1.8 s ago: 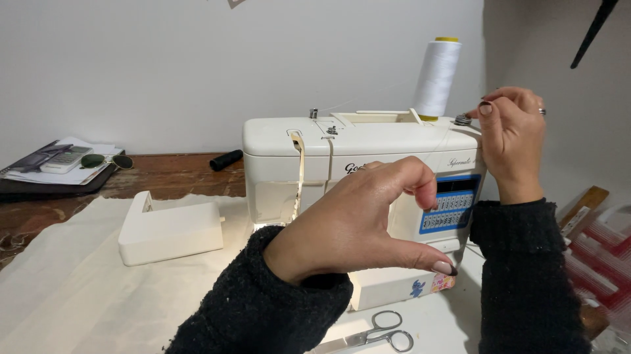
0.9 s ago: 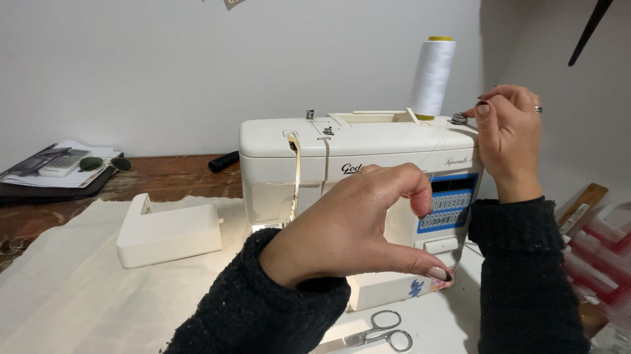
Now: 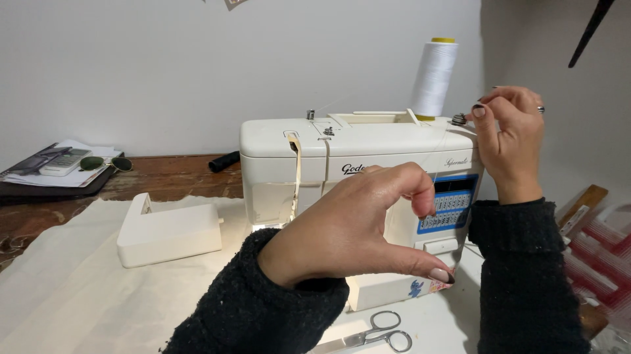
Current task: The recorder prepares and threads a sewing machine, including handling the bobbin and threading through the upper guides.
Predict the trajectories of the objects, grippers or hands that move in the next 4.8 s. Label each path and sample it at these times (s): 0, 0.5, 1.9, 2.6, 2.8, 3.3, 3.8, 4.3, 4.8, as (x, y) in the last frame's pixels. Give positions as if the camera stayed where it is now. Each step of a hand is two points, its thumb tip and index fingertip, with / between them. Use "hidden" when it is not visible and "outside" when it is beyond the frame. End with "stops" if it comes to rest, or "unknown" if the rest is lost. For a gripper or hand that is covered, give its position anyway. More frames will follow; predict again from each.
white thread strand: (434, 157) (435, 159) (437, 150) (434, 150) (437, 149) (433, 143) (430, 140) (428, 140) (423, 140)
left hand: (444, 282)/(409, 219) (446, 286)/(410, 222) (451, 273)/(421, 200) (446, 270)/(422, 194) (446, 266)/(422, 188) (445, 256)/(417, 185) (434, 238)/(405, 171) (420, 222)/(398, 171) (417, 212)/(393, 171)

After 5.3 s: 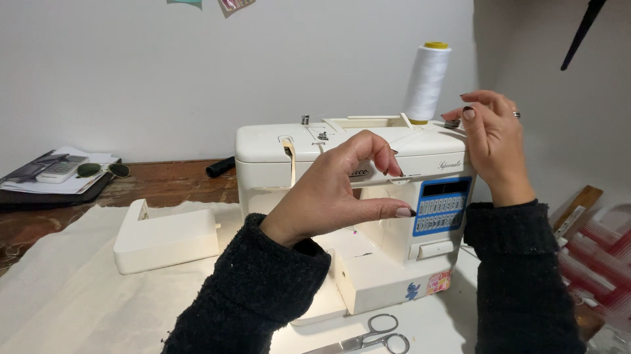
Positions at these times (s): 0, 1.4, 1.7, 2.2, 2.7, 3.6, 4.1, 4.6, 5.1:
white thread strand: (413, 141) (415, 151) (417, 152) (418, 153) (423, 158) stops
left hand: (409, 215)/(388, 174) (408, 227)/(376, 196) (407, 239)/(381, 204) (408, 239)/(381, 205) (419, 271)/(399, 221) (423, 270)/(395, 222) (426, 268)/(399, 216) stops

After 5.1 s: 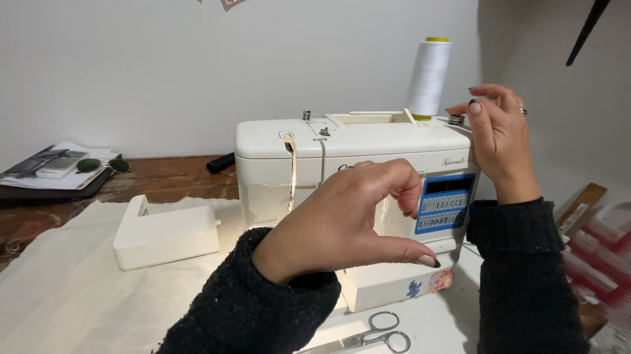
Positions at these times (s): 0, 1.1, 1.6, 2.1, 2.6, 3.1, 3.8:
left hand: (430, 263)/(398, 212) (435, 263)/(405, 203) (438, 267)/(404, 206) (434, 260)/(411, 195) stops

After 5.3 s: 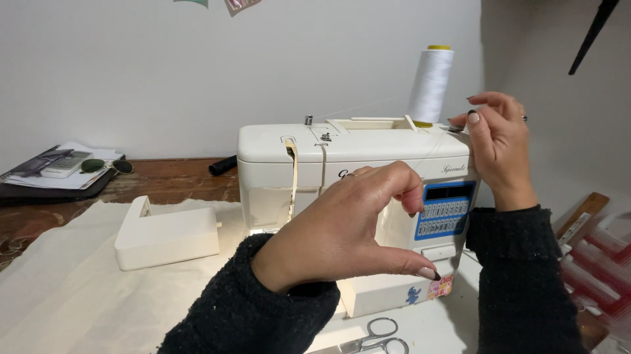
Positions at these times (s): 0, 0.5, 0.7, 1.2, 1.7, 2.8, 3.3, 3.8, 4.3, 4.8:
white thread strand: (431, 155) (427, 156) (429, 157) (429, 155) (428, 153) (424, 148) stops
left hand: (430, 274)/(407, 212) (431, 279)/(406, 216) (430, 278)/(408, 213) (434, 274)/(404, 210) (433, 268)/(411, 195) (428, 258)/(410, 186) (427, 261)/(408, 191) (427, 257)/(405, 184) (429, 256)/(406, 183) (427, 249)/(402, 175)

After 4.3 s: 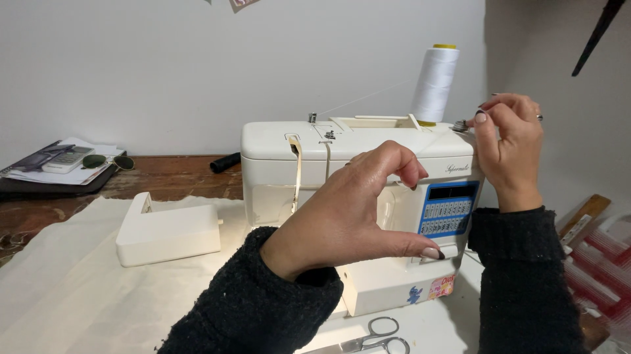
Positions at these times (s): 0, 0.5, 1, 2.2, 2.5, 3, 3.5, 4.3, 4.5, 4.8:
white thread strand: (429, 146) (430, 143) (431, 145) (430, 146) (429, 146) (429, 150) (433, 160) (445, 179) (447, 179) (467, 199)
left hand: (435, 256)/(412, 183) (432, 249)/(408, 174) (430, 252)/(399, 185) (428, 257)/(402, 189) (428, 260)/(403, 193) (426, 264)/(405, 196) (424, 282)/(410, 219) (443, 320)/(412, 249) (448, 327)/(417, 253) (447, 347)/(443, 308)

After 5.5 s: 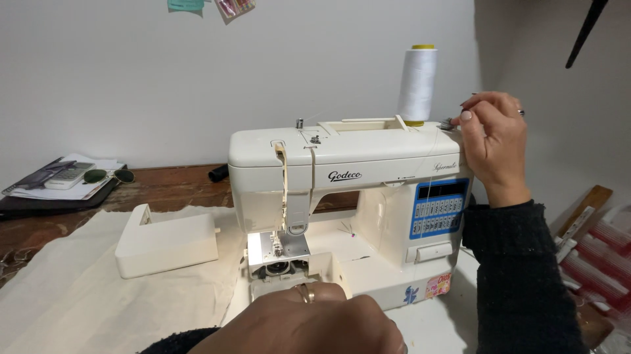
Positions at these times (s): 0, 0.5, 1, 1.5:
white thread strand: (428, 206) (404, 206) (397, 205) (395, 207)
left hand: (381, 346)/(370, 337) outside/(344, 334) outside/(320, 336) outside/(326, 334)

